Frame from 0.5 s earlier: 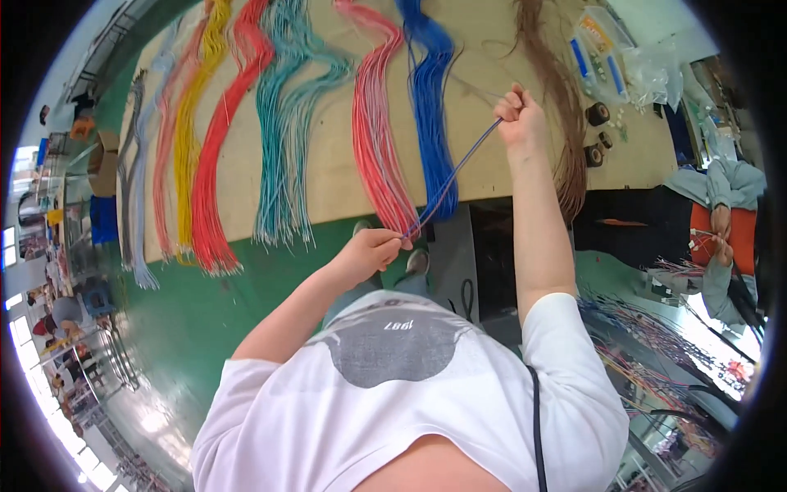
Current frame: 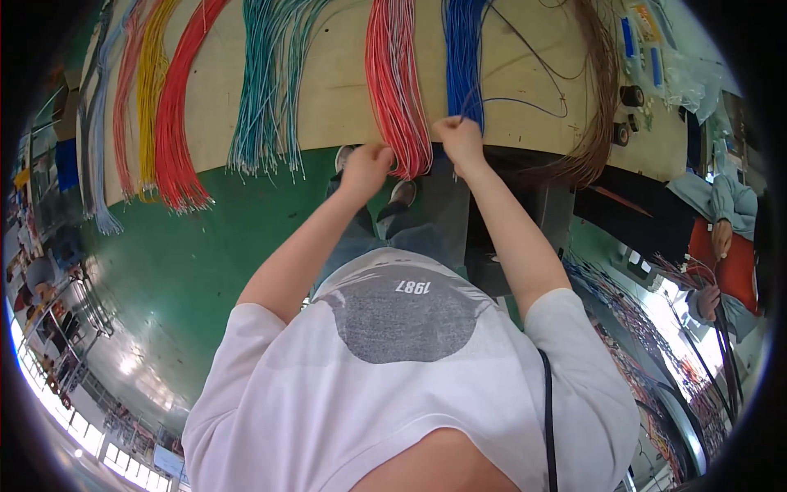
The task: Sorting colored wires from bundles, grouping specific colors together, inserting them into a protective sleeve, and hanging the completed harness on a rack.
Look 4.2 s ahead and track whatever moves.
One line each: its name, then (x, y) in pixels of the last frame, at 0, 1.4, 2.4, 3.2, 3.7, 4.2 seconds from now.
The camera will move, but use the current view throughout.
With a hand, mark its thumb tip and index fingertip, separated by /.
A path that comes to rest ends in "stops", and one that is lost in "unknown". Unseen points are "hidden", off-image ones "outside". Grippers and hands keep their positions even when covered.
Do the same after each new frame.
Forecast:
bunch of mixed-color wires: (472, 106) (279, 83) (306, 66) (255, 105) (237, 115) (218, 136)
left hand: (390, 151)/(389, 152) (251, 121)/(262, 122) (265, 127)/(271, 129) (246, 152)/(251, 160) (213, 154)/(212, 158) (167, 151)/(163, 148)
right hand: (441, 117)/(440, 129) (286, 50)/(292, 59) outside (233, 107)/(239, 123) (226, 122)/(230, 144) (211, 149)/(213, 168)

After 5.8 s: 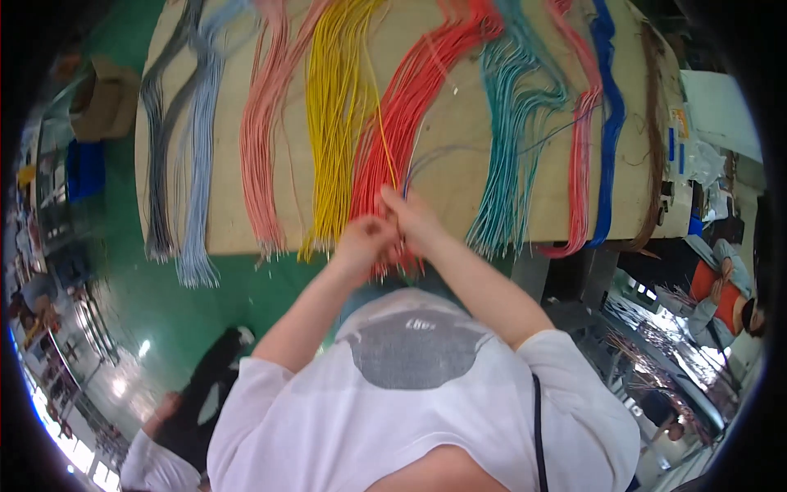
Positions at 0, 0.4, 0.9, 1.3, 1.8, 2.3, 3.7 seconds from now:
bunch of mixed-color wires: (402, 191) (422, 192) (419, 167) (382, 167) (395, 159) (393, 159) (487, 214)
gray and light blue wire strands: hidden hidden hidden hidden (198, 192) (179, 195) (425, 199)
left hand: (395, 228)/(393, 232) (445, 59)/(429, 63) (404, 95)/(401, 105) (376, 207)/(375, 204) (194, 199)/(194, 197) (169, 197)/(168, 197) (435, 219)/(445, 232)
right hand: (386, 185)/(388, 194) (409, 204)/(412, 226) (425, 175)/(417, 191) (379, 169)/(383, 186) (396, 162)/(399, 184) (397, 163)/(399, 186) (509, 204)/(490, 244)

